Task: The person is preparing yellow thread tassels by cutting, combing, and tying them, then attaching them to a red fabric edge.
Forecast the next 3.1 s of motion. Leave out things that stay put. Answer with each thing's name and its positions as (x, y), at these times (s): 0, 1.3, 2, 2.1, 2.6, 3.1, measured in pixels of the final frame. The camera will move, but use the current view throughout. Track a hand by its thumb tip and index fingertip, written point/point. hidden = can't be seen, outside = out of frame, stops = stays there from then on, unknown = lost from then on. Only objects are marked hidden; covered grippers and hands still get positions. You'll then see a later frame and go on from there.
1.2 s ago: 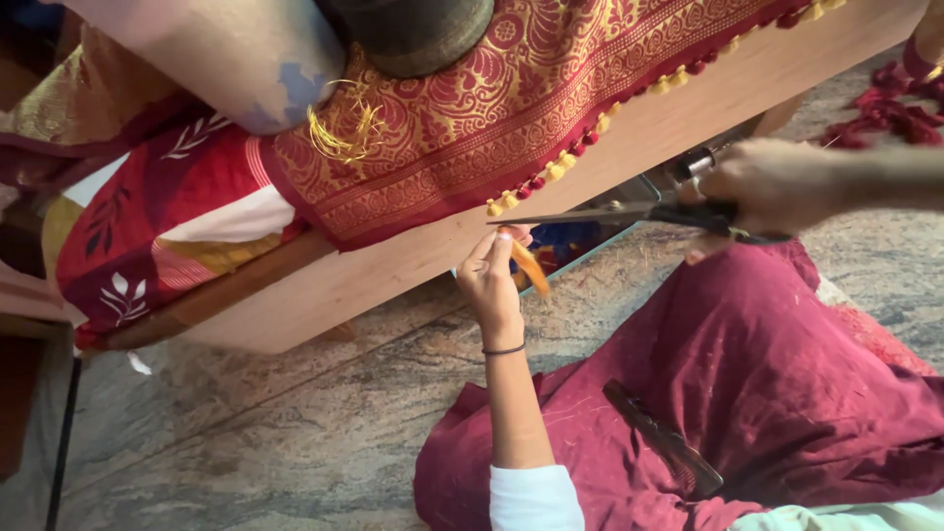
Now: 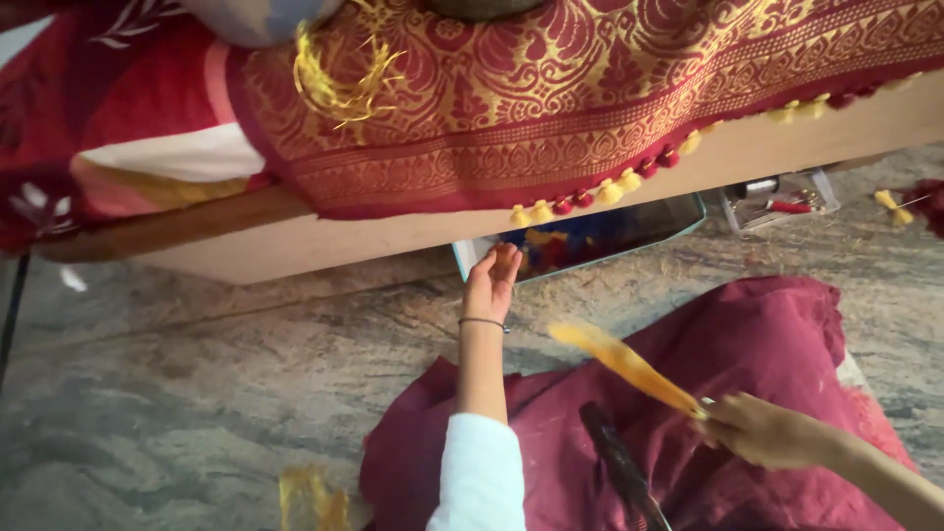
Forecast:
long yellow thread bundle: (627, 366) (659, 367) stops
left hand: (493, 251)/(498, 247) (517, 193)/(525, 184) (510, 186)/(520, 180) (521, 185)/(532, 180) (558, 186)/(559, 177) (570, 192)/(578, 190)
right hand: (697, 423)/(713, 437) (574, 201)/(564, 195) (594, 188)/(591, 174) (599, 178)/(592, 169) (597, 211)/(613, 191) (624, 179)/(642, 162)

